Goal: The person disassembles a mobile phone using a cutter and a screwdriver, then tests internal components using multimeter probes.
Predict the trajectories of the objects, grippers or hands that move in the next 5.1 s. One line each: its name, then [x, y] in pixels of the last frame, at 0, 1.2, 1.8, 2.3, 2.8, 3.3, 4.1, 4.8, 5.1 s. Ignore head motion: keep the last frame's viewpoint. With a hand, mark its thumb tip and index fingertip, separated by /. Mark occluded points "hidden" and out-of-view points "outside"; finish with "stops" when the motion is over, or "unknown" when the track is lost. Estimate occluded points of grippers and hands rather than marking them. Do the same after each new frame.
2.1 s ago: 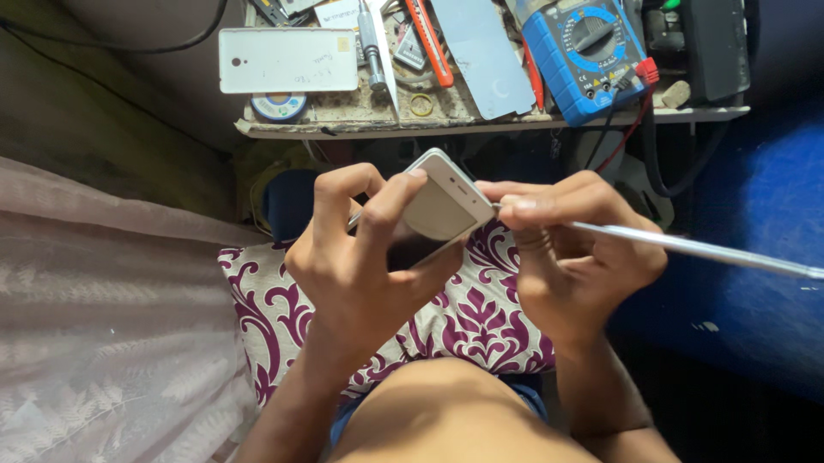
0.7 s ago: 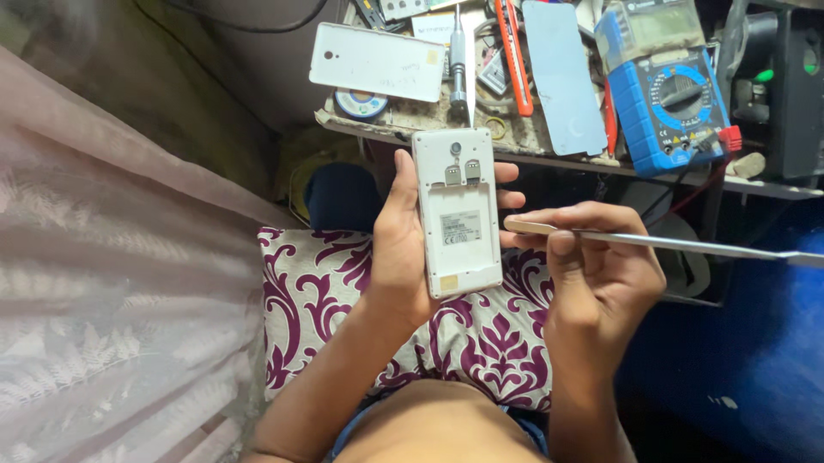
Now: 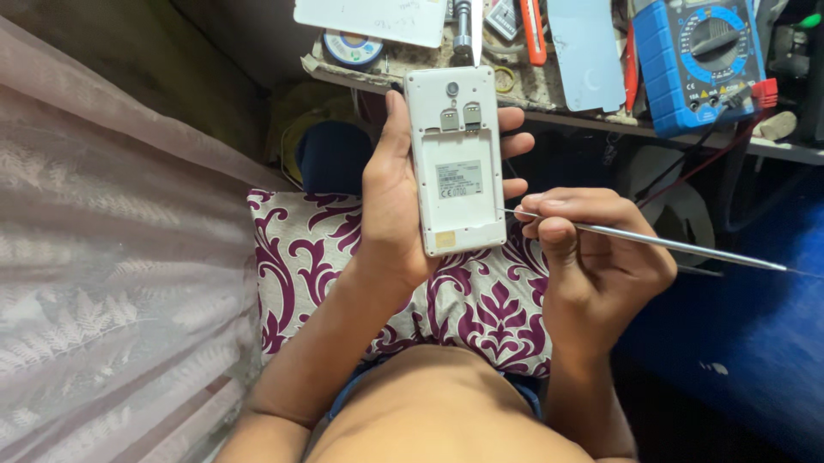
white smartphone body: [456, 161] [416, 5] stops
metal pry tool: [669, 244] outside [511, 34] stops
red multimeter probe with lead: [695, 171] [695, 171] [695, 171] [718, 219] outside [743, 392] [567, 259] [662, 68] outside
black multimeter probe with lead: [673, 167] [673, 167] [673, 167] [670, 202] outside [804, 290] [578, 269] [583, 325] outside
left hand: [383, 98]/[488, 91] outside [500, 157]/[492, 143] [608, 264]/[609, 213] [734, 289]/[716, 325] [687, 387]/[734, 297] [520, 273]/[527, 255] [543, 167]/[559, 162] outside
right hand: [551, 211]/[552, 210] [535, 46]/[557, 31] [633, 215]/[673, 224] [652, 219]/[637, 221] [741, 281]/[736, 252] [646, 311]/[626, 306] [518, 270]/[493, 247] [527, 318]/[527, 303] [798, 326]/[807, 310]

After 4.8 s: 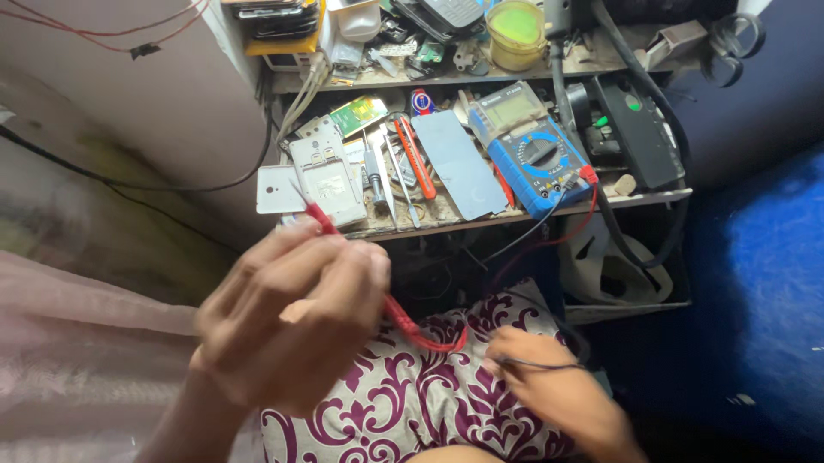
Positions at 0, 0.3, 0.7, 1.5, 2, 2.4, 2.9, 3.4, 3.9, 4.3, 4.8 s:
red multimeter probe with lead: [328, 228] [235, 201] [259, 160] [267, 158] stops
black multimeter probe with lead: [518, 363] [656, 294] [347, 149] [352, 159] stops
left hand: [369, 262]/[370, 258] [256, 191]/[247, 189] [280, 149]/[282, 149] [288, 146]/[284, 153] stops
right hand: [492, 375]/[489, 361] [649, 310]/[645, 297] [342, 156]/[341, 141] [349, 159]/[347, 150] stops

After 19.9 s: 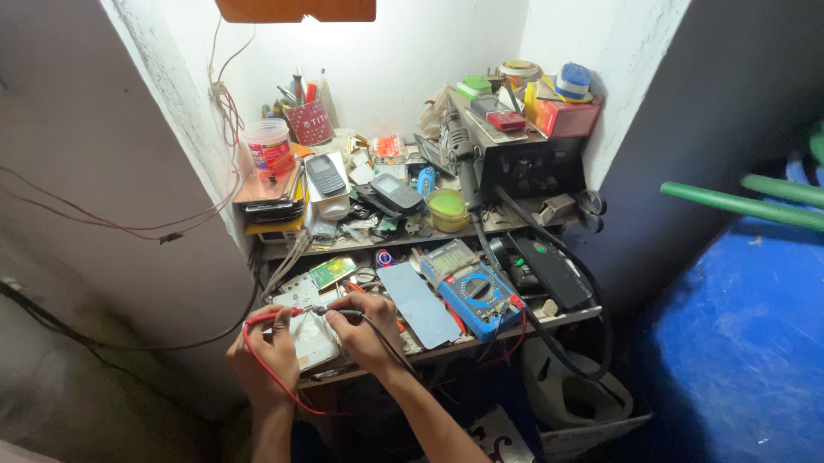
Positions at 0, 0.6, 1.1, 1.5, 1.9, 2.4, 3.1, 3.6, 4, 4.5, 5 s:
red multimeter probe with lead: [273, 315] [272, 316] [266, 315] [266, 315] [266, 316] [265, 317] [264, 319] [254, 322] [266, 319] stops

